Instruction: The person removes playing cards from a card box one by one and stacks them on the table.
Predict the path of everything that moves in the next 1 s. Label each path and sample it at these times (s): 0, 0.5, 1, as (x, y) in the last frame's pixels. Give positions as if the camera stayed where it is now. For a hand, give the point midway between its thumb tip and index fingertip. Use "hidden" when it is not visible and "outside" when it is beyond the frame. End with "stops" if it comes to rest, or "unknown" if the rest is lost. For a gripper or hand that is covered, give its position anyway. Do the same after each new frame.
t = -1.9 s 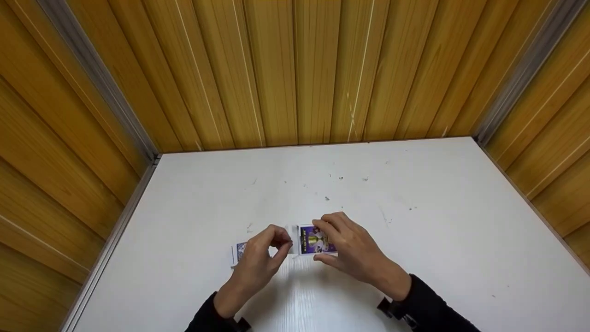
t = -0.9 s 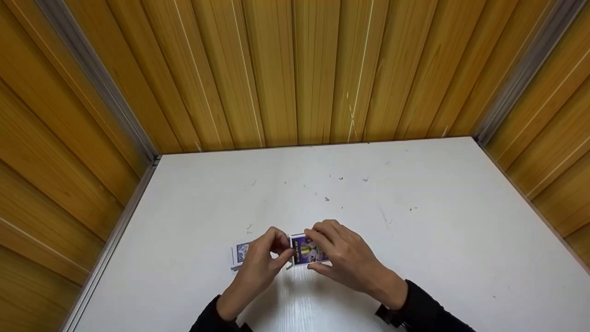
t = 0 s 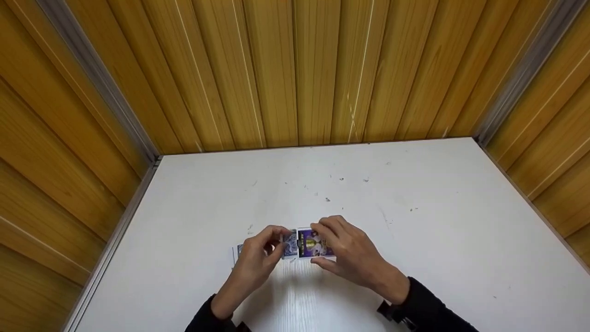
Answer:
left hand: (291, 244) (298, 248) (300, 251)

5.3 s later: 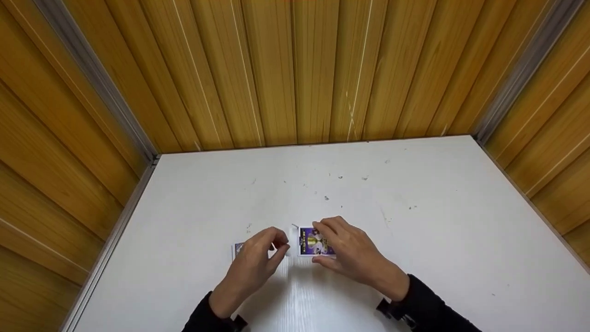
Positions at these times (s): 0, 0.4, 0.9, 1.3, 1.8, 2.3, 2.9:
purple card box: (317, 242) (312, 247) (310, 250) (310, 251) (312, 248) (314, 243) (315, 244)
right hand: (317, 245) (312, 252) (310, 255) (310, 256) (312, 253) stops

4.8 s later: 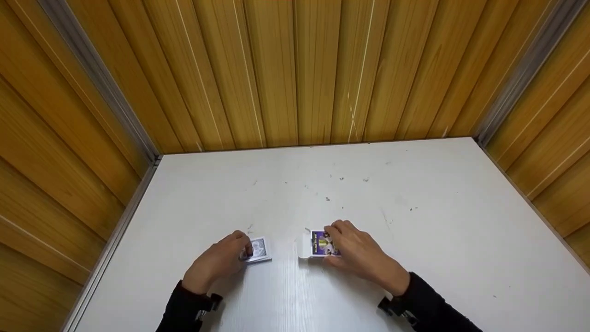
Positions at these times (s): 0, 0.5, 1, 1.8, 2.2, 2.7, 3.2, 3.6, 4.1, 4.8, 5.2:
purple card box: (326, 243) (326, 244) (326, 244) (321, 249) (316, 253) (312, 256) (312, 256) (313, 254) (317, 248) (316, 250) (320, 242)
blue-backed playing card: hidden hidden hidden hidden hidden hidden (290, 257) (291, 257) (288, 248) (288, 253) (281, 242)
left hand: (248, 263) (252, 264) (250, 261) (282, 247) (296, 257) (298, 260) (298, 260) (296, 257) (286, 247) (297, 265) (283, 256)
right hand: (331, 247) (330, 248) (330, 248) (324, 255) (318, 259) (314, 260) (313, 262) (315, 259) (317, 254) (318, 255) (322, 247)

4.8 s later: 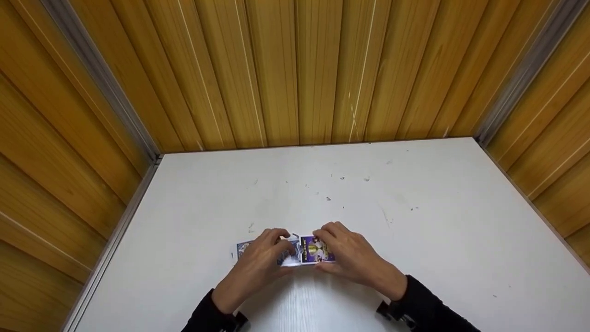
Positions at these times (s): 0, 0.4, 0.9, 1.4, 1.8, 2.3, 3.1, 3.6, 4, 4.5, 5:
purple card box: (317, 249) (321, 241) (328, 232) (329, 232) (329, 233) (329, 234) (328, 235) (327, 238) (323, 242) (316, 249) (312, 254)
blue-backed playing card: (289, 252) (282, 239) (254, 230) (254, 241) (256, 244) (259, 247) (260, 247) (260, 248) (249, 250) stops
left hand: (298, 265) (284, 255) (256, 247) (254, 255) (256, 260) (257, 263) (257, 260) (261, 263) (275, 244) (297, 253) (298, 255)
right hand: (319, 254) (323, 246) (330, 237) (331, 237) (331, 238) (330, 239) (330, 241) (329, 243) (326, 247) (319, 253) (313, 260)

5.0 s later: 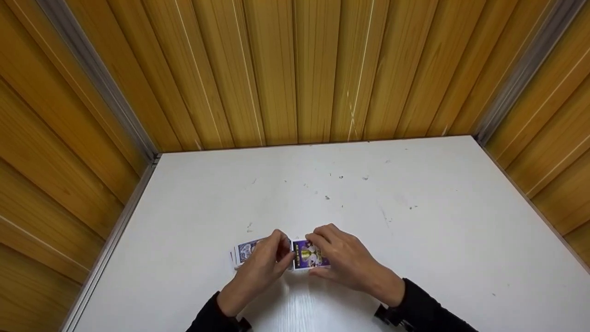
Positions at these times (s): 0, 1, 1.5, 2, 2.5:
purple card box: (311, 254) (315, 248) (316, 248) (315, 247) (322, 235)
blue-backed playing card: (289, 254) (289, 249) (288, 250) (287, 248) (275, 232)
left hand: (297, 255) (291, 248) (300, 261) (298, 259) (276, 246)
right hand: (312, 259) (316, 252) (316, 253) (316, 251) (324, 241)

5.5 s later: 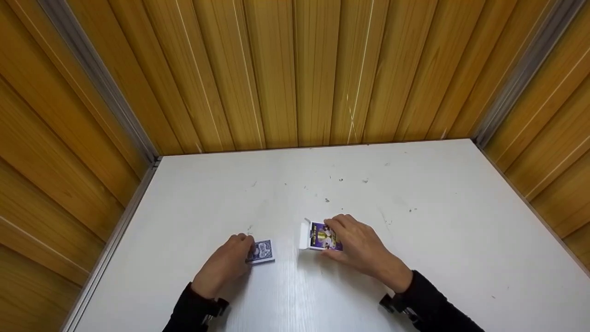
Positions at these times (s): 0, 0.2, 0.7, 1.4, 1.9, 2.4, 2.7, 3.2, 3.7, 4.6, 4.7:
purple card box: (326, 237) (326, 237) (326, 237) (320, 244) (312, 251) (311, 253) (311, 254) (313, 250) (315, 248) (317, 245) (319, 241)
blue-backed playing card: hidden hidden hidden hidden hidden hidden (289, 256) (289, 251) (287, 249) (286, 245) (282, 243)
left hand: (253, 263) (254, 263) (255, 263) (292, 249) (297, 254) (297, 256) (296, 257) (293, 249) (289, 253) stops
right hand: (327, 242) (328, 242) (328, 242) (322, 249) (313, 256) (312, 259) (312, 260) (314, 255) (316, 252) (318, 249) (319, 247)

